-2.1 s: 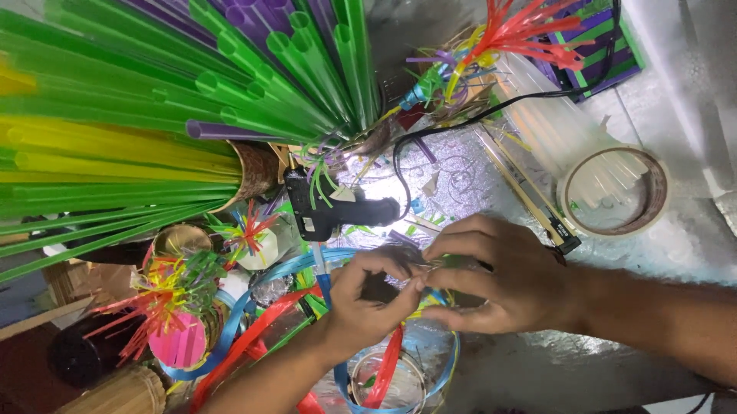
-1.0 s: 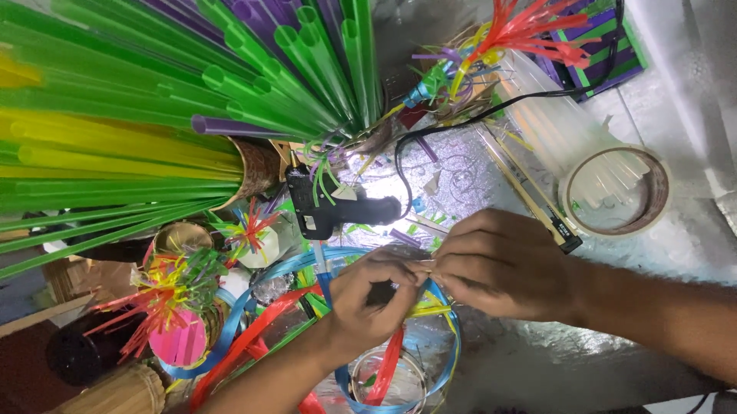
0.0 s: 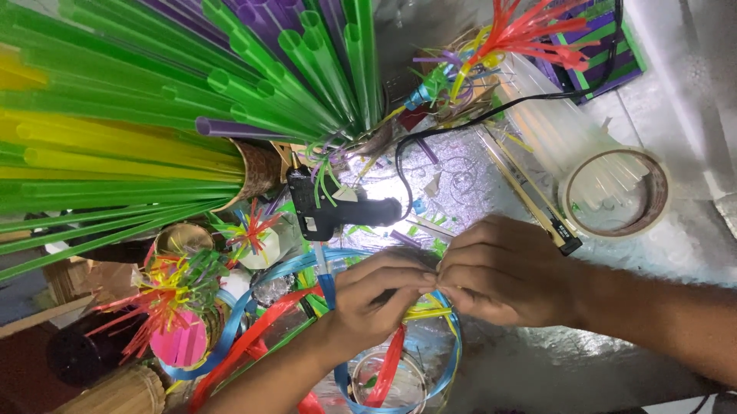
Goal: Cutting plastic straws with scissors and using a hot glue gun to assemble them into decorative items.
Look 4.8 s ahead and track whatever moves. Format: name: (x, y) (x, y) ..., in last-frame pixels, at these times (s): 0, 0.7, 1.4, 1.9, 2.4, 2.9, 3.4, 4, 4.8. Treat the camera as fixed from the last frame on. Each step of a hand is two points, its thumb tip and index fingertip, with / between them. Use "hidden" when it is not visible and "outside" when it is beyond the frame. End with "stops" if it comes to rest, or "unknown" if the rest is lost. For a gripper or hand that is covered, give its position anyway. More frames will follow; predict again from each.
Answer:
right hand: (445, 286)/(440, 275) (447, 303)/(445, 290) (451, 304)/(441, 288) (447, 299)/(442, 288) (441, 287)/(436, 278) (438, 284)/(433, 269) (438, 282)/(440, 268) (439, 289)/(436, 269) (442, 284)/(438, 277)

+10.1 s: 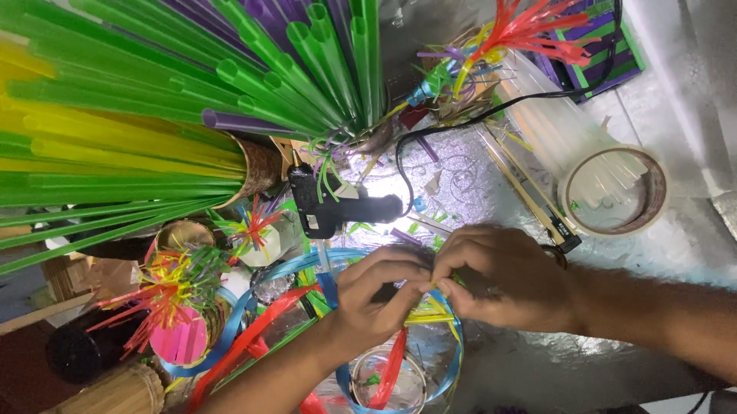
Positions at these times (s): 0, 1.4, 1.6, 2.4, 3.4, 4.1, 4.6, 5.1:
black hot glue gun: (330, 208) (330, 208) (330, 208) (330, 208) (330, 208) (318, 209) (336, 248) (476, 254)
thin yellow plastic strip: (430, 284) (429, 283) (429, 283) (431, 280) (425, 277) (457, 379) (442, 350) (428, 324)
left hand: (428, 280)/(428, 271) (417, 279)/(423, 280) (412, 275)/(423, 282) (427, 281)/(428, 272) (422, 280)/(420, 266) (438, 400)/(446, 393) outside (404, 326)/(412, 327)
right hand: (439, 288)/(433, 279) (437, 293)/(431, 276) (435, 292)/(431, 280) (443, 289)/(439, 274) (437, 281)/(431, 273) (351, 232)/(332, 187) (372, 262)/(351, 225) (462, 237)/(467, 254)

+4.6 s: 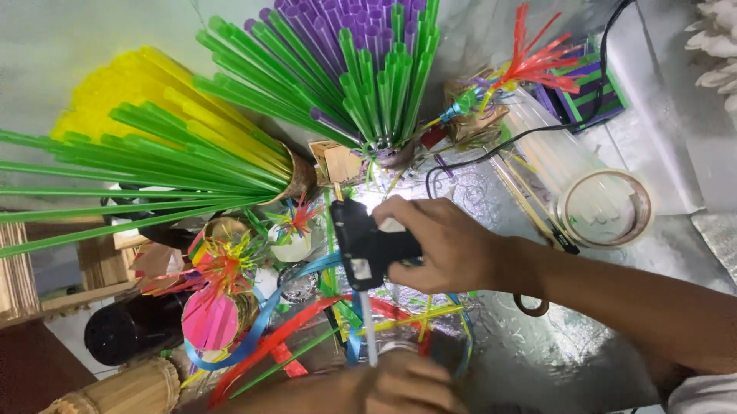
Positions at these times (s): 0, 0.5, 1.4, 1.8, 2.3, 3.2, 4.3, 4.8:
black hot glue gun: (366, 245) (491, 248) (549, 267) (525, 264) (513, 264) (519, 251) (505, 229) (500, 234)
thin yellow plastic strip: (460, 335) (448, 312) (441, 240) (431, 234) (433, 237) (455, 253) (454, 252) (448, 251)
left hand: outside (427, 313)/(433, 315) (446, 252)/(438, 235) (431, 241)/(428, 229) (430, 246)/(433, 230) (449, 256)/(431, 248) (453, 254)/(451, 244) (447, 251)/(445, 252)
right hand: (395, 262)/(378, 227) (478, 237)/(482, 252) (535, 269)/(529, 238) (521, 282)/(503, 236) (519, 283)/(500, 235) (500, 215)/(487, 229) (488, 242)/(478, 233) (462, 260)/(471, 251)

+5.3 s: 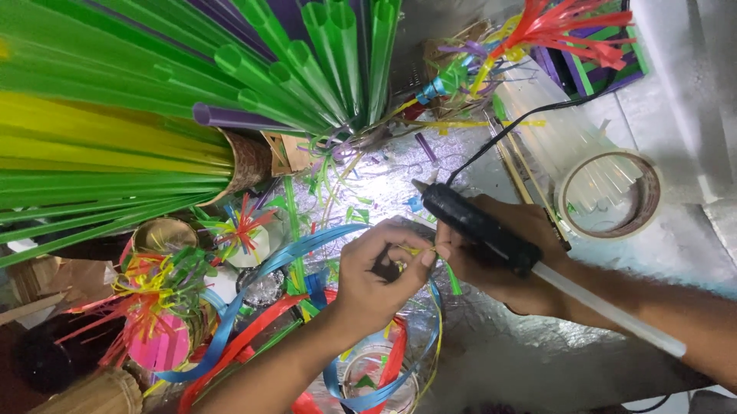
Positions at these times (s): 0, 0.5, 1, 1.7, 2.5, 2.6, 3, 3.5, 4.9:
black hot glue gun: (480, 229) (493, 260) (484, 273) (487, 282) (483, 268) (483, 268) (483, 267) (483, 266) (498, 244)
thin yellow plastic strip: (419, 251) (394, 238) (393, 235) (398, 237) (400, 237) (400, 238) (400, 238) (400, 237) (401, 252)
left hand: (431, 252)/(429, 247) (409, 238)/(402, 238) (402, 238)/(394, 228) (403, 239)/(394, 233) (404, 241)/(393, 236) (404, 241)/(393, 236) (404, 240)/(393, 235) (403, 240)/(392, 236) (394, 250)/(391, 245)
right hand: (445, 248)/(459, 243) (480, 224)/(488, 252) (483, 280)/(473, 261) (490, 285)/(479, 260) (486, 279)/(476, 253) (486, 279)/(478, 252) (491, 283)/(487, 257) (492, 287)/(485, 250) (496, 241)/(488, 214)

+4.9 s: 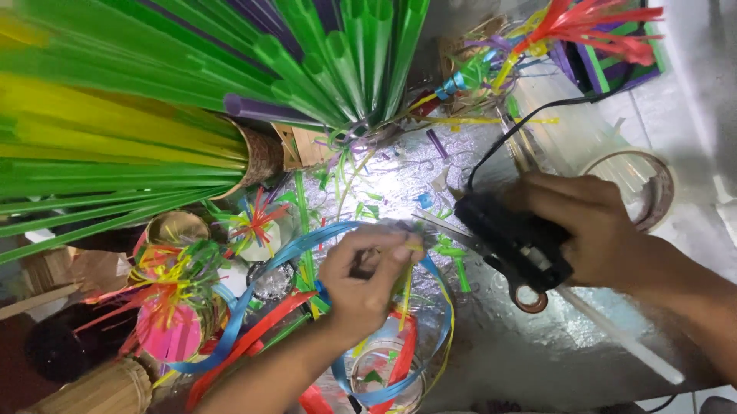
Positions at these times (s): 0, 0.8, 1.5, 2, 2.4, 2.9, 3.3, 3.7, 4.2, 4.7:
black hot glue gun: (511, 241) (330, 197) (335, 201) stops
thin yellow plastic strip: (412, 248) (442, 337) (431, 250) (439, 251) (440, 256) (436, 255) stops
left hand: (405, 247)/(403, 241) (423, 323)/(425, 331) (422, 253)/(420, 250) (430, 253)/(424, 248) (434, 258)/(429, 252) (436, 259)/(435, 253) (440, 259)/(438, 248) (433, 255)/(431, 250) (435, 260)/(431, 247) (427, 256)/(425, 246)
right hand: (509, 239)/(500, 212) (373, 202)/(358, 181) (455, 276)/(438, 230) (447, 263)/(440, 244) (450, 265)/(442, 254) (455, 261)/(447, 254) (455, 254)/(449, 247) (454, 256)/(447, 250) (456, 262)/(450, 255) (450, 260)/(448, 248)

